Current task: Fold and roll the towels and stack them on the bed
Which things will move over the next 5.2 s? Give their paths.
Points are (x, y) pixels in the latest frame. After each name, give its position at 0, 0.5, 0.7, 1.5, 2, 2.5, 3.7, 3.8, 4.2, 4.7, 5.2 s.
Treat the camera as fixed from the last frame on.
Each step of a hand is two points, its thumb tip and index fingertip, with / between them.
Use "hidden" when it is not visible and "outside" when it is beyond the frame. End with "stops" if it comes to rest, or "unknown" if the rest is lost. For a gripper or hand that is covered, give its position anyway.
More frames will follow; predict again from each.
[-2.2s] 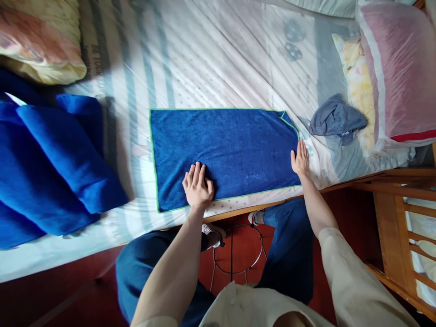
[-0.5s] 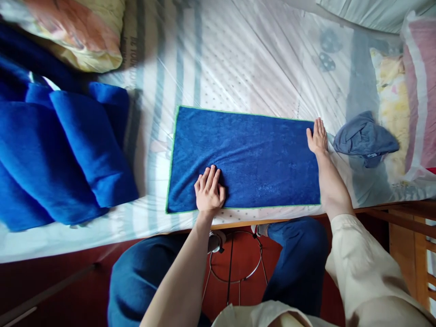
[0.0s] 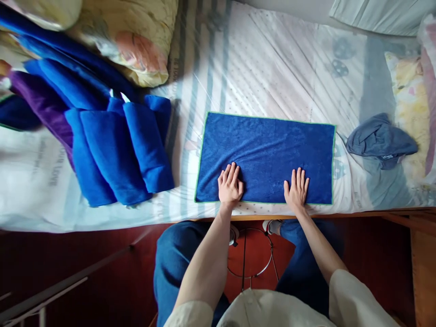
blue towel with green trim: (267, 162) (274, 163) (274, 160) (276, 161) (275, 163) (268, 162) (265, 157) (266, 160) (270, 163) stops
left hand: (239, 179)/(239, 165) (254, 177)/(251, 161) (289, 174)/(291, 158) (261, 168)/(263, 154) (237, 128)/(235, 115) (213, 128)/(204, 116) (226, 186)/(220, 171) (218, 192)/(208, 178) (209, 204)/(197, 192) (233, 216)/(238, 197) (253, 192)/(256, 191)
right hand: (286, 180)/(293, 167) (286, 181)/(291, 167) (286, 181)/(290, 167) (287, 181)/(291, 167) (286, 182)/(290, 168) (287, 181)/(290, 168) (300, 186)/(304, 174) (311, 189)/(316, 180) (323, 200)/(331, 192) (276, 218)/(274, 211) (266, 201)/(267, 197)

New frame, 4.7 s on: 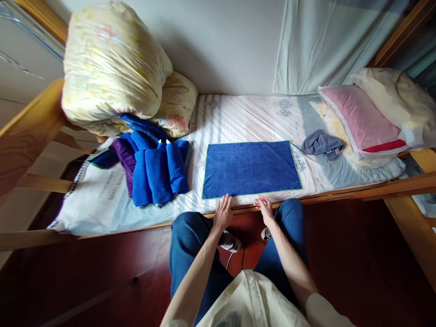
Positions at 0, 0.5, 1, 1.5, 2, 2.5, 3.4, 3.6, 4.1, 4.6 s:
blue towel with green trim: (251, 168) (251, 168) (250, 169) (251, 169) (251, 169) (253, 169) (251, 177) (249, 177) (243, 179) (244, 180)
left hand: (229, 210)/(231, 195) (242, 191)/(245, 192) (250, 155)/(252, 151) (251, 144)/(251, 143) (251, 140)/(251, 139) (247, 132)/(248, 131) (209, 151)/(207, 149) (198, 157)/(194, 154) (180, 160)/(175, 156) (180, 164)/(181, 159)
right hand: (257, 197)/(257, 196) (251, 193)/(253, 193) (253, 194)/(251, 197) (251, 196)/(251, 195) (252, 197)/(252, 195) (256, 200)/(255, 201) (294, 185)/(296, 186) (300, 177)/(303, 175) (299, 176)/(305, 173) (300, 181)/(308, 176)

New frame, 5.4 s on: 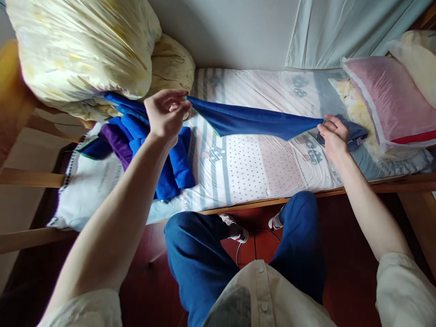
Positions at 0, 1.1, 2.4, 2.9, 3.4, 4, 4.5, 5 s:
blue towel with green trim: (253, 122) (256, 158) (253, 168) (253, 172) (253, 170) (253, 170) (253, 166) (252, 163)
left hand: (197, 105)/(186, 98) (221, 181)/(217, 178) (224, 153)/(220, 155) unknown
right hand: (313, 125)/(319, 119) (287, 179)/(296, 179) (282, 158)/(292, 159) (279, 144)/(283, 144) (281, 142)/(283, 142) (279, 147)/(281, 145) (269, 144)/(269, 137) (261, 158)/(261, 147)

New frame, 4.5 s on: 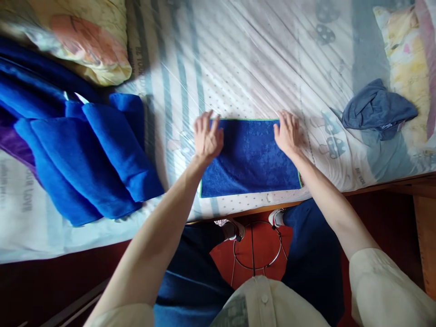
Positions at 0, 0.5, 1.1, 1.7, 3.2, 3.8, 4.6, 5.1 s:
blue towel with green trim: (250, 157) (249, 155) (251, 156) (253, 158) (253, 165) (250, 158) (252, 169) (250, 166)
left hand: (221, 129)/(216, 115) (245, 159)/(238, 143) (222, 193)/(212, 179) (206, 202)/(203, 196) (208, 200)/(211, 192) (206, 184)/(204, 186) (204, 189)/(203, 189) (203, 190)/(205, 191)
right hand: (275, 126)/(274, 115) (262, 148)/(262, 132) (282, 180)/(281, 165) (310, 193)/(307, 188) (298, 194)/(303, 188) (297, 177)/(292, 174) (292, 174)/(298, 177) (291, 173)/(300, 177)

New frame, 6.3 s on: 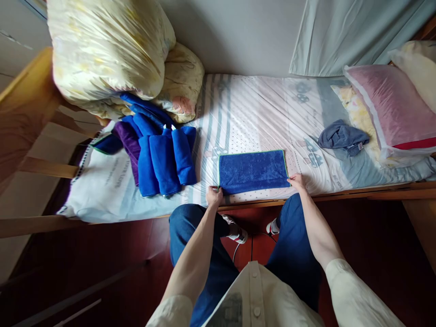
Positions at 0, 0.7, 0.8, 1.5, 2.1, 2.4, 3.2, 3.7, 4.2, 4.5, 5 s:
left hand: (220, 188)/(217, 187) (225, 198)/(226, 184) (224, 198)/(226, 184) (220, 192)/(223, 186) unknown
right hand: (287, 179)/(288, 179) (288, 189)/(282, 179) (287, 189)/(281, 178) (290, 180)/(282, 176) (288, 177)/(286, 175) (287, 176)/(291, 181) (286, 182)/(289, 186) (286, 182)/(289, 184) (288, 181)/(285, 180) (288, 182)/(283, 180) (285, 188)/(282, 179)

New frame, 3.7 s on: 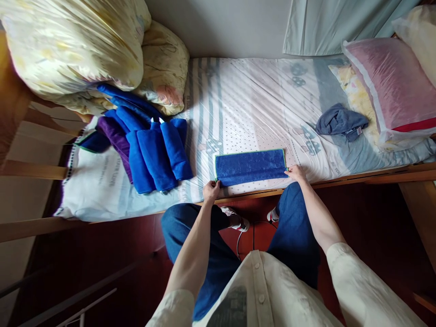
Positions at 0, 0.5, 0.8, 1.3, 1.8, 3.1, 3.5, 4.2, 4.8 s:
left hand: (218, 180)/(217, 184) (218, 181)/(218, 178) (219, 181)/(222, 177) (220, 185)/(223, 177) (219, 187)/(221, 176) (216, 177)/(217, 183) stops
right hand: (284, 172)/(287, 173) (285, 171)/(282, 170) (286, 171)/(281, 169) (283, 177)/(280, 168) (286, 174)/(280, 167) (286, 166)/(286, 166) stops

